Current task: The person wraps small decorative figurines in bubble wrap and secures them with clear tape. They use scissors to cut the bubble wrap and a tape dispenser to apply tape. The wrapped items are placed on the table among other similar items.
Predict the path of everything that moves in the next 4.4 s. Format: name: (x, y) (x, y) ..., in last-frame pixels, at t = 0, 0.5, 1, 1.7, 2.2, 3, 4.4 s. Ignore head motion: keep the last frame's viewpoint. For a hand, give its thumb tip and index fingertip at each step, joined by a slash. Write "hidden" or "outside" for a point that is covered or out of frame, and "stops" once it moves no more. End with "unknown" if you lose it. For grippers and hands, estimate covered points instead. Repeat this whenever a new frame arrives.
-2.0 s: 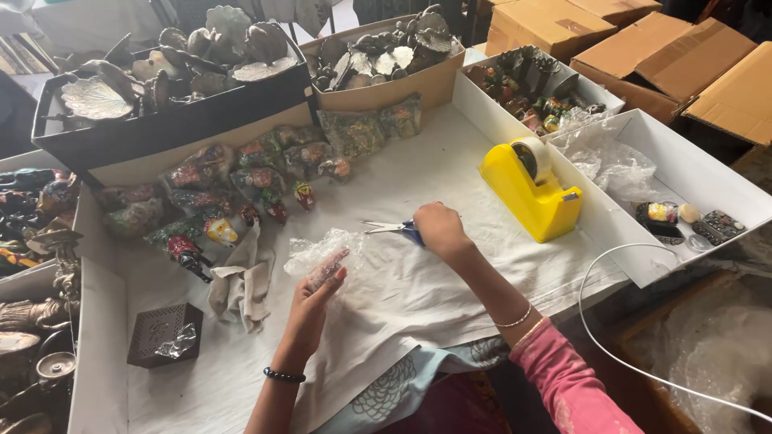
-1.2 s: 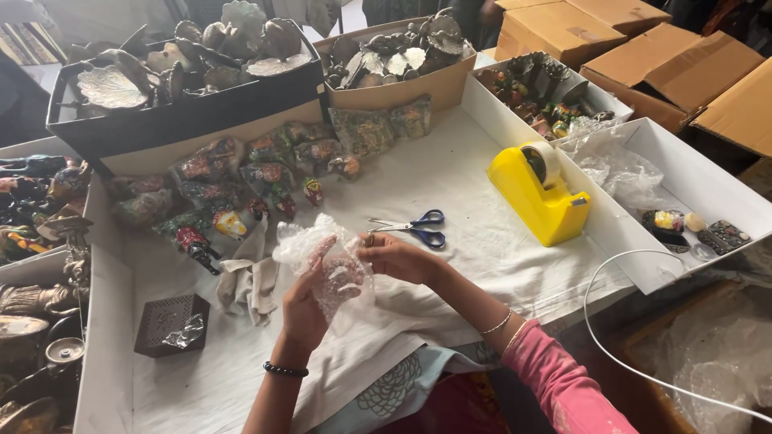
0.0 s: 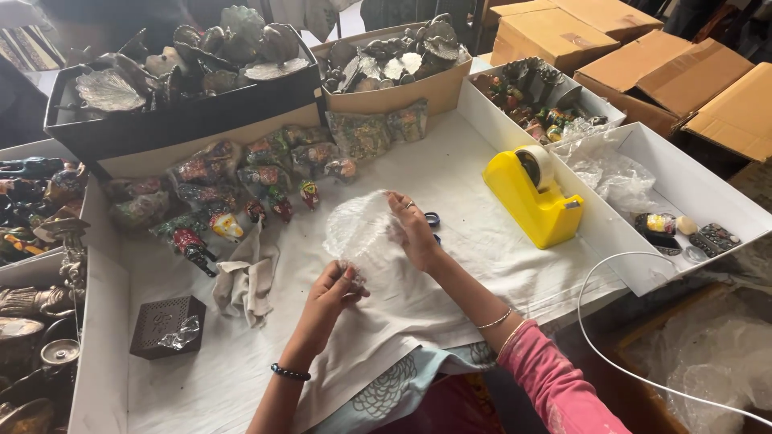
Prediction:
blue-handled scissors: (432, 222) (432, 222) (416, 230) (422, 258) (424, 260) (411, 276) (453, 172)
clear bubble wrap piece: (361, 229) (332, 221) (304, 218) (288, 224) (308, 222) (320, 237) (287, 241)
left hand: (348, 270)/(358, 273) (347, 272)/(338, 261) (344, 277)/(354, 263) (345, 273)/(336, 242) (367, 276)/(342, 231) (380, 297)/(364, 232) (387, 302)/(335, 231)
right hand: (393, 196)/(386, 193) (357, 244)/(370, 210) (435, 251)/(438, 227) (459, 272)/(448, 249) (447, 272)/(425, 264) (447, 288)/(422, 284) (447, 196)/(454, 189)

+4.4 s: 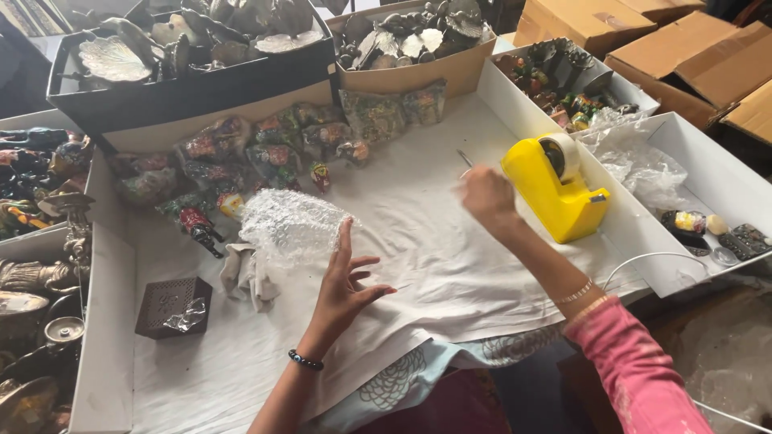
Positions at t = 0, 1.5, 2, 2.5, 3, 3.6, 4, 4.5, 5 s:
blue-handled scissors: (467, 163) (487, 180) stops
clear bubble wrap piece: (296, 228) (300, 248) (297, 240) (298, 235) (309, 260) (327, 232) (372, 200) (369, 228) (360, 222)
left hand: (394, 293)/(344, 219) (381, 273)/(347, 224) (386, 274)/(352, 226) (374, 268)/(353, 223) (376, 270)/(356, 223) (372, 280)/(384, 274) (298, 237)/(337, 224) (360, 258)/(361, 247) (310, 242)/(319, 235)
right hand: (458, 187)/(466, 180) (629, 245)/(630, 245) (585, 215)/(589, 217) (600, 211)/(604, 211) (571, 215)/(603, 200) (367, 229)/(356, 232) (401, 199)/(392, 201) (388, 212)/(383, 219) (403, 192)/(396, 193)

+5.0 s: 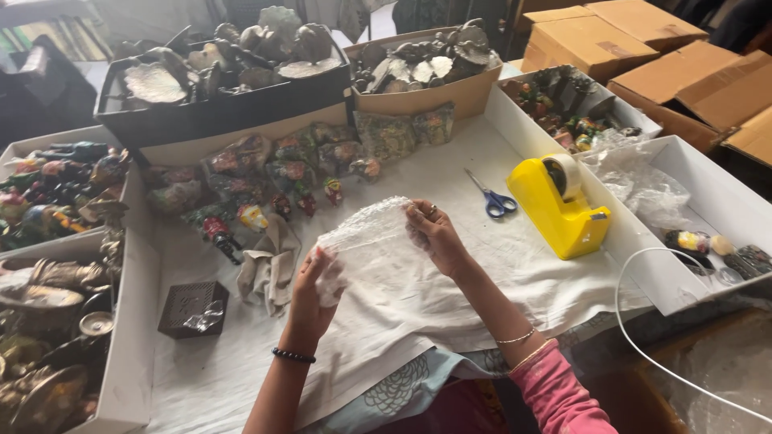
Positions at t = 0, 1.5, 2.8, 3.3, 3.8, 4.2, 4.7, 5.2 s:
clear bubble wrap piece: (367, 237) (409, 248) (309, 251) (323, 259) (345, 255) (336, 250) (364, 255) (377, 250)
left hand: (318, 255)/(328, 249) (379, 289)/(392, 271) (358, 276)/(347, 231) (356, 262)/(351, 244) (348, 255)/(342, 252) (351, 258)/(346, 256) (355, 263)/(350, 261) (355, 263)/(351, 260)
right hand: (409, 209)/(402, 210) (427, 200)/(420, 201) (371, 290)/(374, 261) (390, 242)/(392, 240) (406, 233)/(405, 228) (386, 248)/(389, 214) (406, 225)/(414, 211) (409, 222)/(410, 209)

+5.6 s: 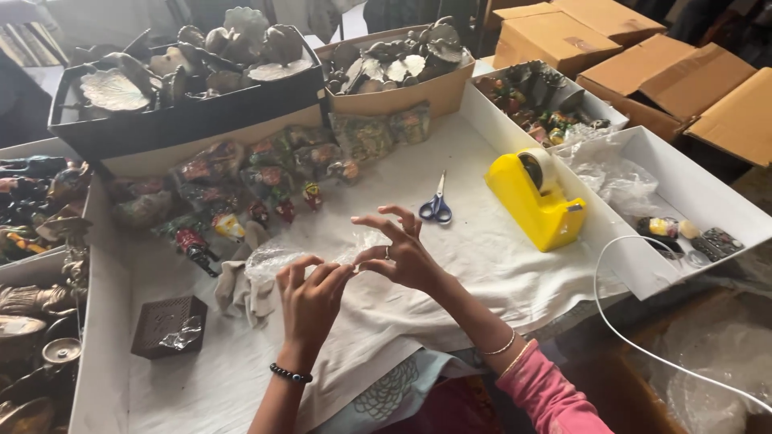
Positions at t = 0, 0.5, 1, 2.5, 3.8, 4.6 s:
clear bubble wrap piece: (320, 256) (323, 258) (299, 254) (261, 278) (277, 282) (268, 284)
left hand: (352, 276)/(349, 267) (343, 274)/(344, 272) (355, 290)/(349, 274) (355, 290)/(348, 264) (336, 271)/(336, 270) (339, 279)/(334, 268)
right hand: (360, 273)/(359, 264) (354, 279)/(352, 261) (362, 272)/(363, 272) (353, 277)/(354, 267) (351, 286)/(342, 286) (352, 275)/(353, 263)

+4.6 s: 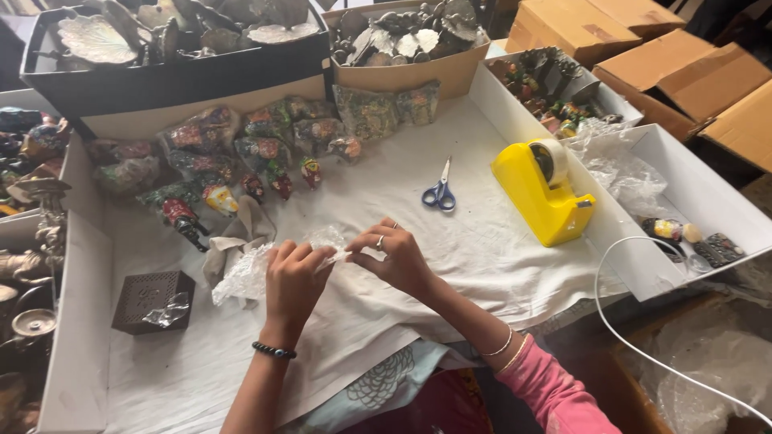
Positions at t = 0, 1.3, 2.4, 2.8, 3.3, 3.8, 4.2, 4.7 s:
clear bubble wrap piece: (259, 265) (257, 266) (268, 277) (271, 274) (298, 305) (307, 292) (310, 294) (306, 300)
strip of clear tape: hidden hidden hidden hidden hidden (555, 201) (579, 216) (444, 236)
left hand: (333, 263)/(330, 252) (348, 264)/(348, 236) (352, 255)/(352, 259) (356, 255)/(354, 257) (373, 287)/(380, 287) (376, 293)/(380, 289) stops
right hand: (348, 261)/(350, 248) (348, 263)/(348, 260) (361, 239)/(354, 234) (360, 240)/(352, 233) (437, 194)/(432, 189) (548, 206)/(609, 185) (560, 215)/(617, 195) (552, 214)/(554, 212)

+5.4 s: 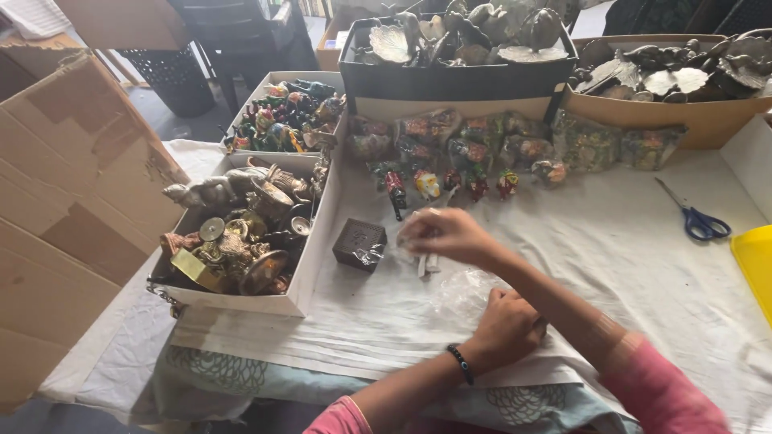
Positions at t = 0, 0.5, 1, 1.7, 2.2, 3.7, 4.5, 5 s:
clear bubble wrap piece: (464, 295) (462, 294) (466, 294) (467, 289) (502, 262) (492, 258) (492, 246) (491, 266)
red and black figurine: (396, 193) (396, 193) (396, 193) (396, 193) (396, 193) (396, 193) (393, 181) (463, 178)
strip of clear tape: (402, 235) (356, 223) (356, 227) stops
left hand: (545, 322)/(547, 319) (556, 331)/(539, 332) (565, 336)/(556, 315) (552, 323)/(547, 316) (492, 303)/(514, 266) (478, 263)/(481, 249) (516, 294)/(514, 280) (544, 324)/(543, 288)
right hand: (409, 249)/(402, 233) (362, 232)/(344, 208) (358, 216)/(351, 214) (494, 228)/(479, 228) (537, 261)/(533, 258) (545, 263)/(545, 234) (391, 183)/(403, 181) (485, 189)/(468, 186)

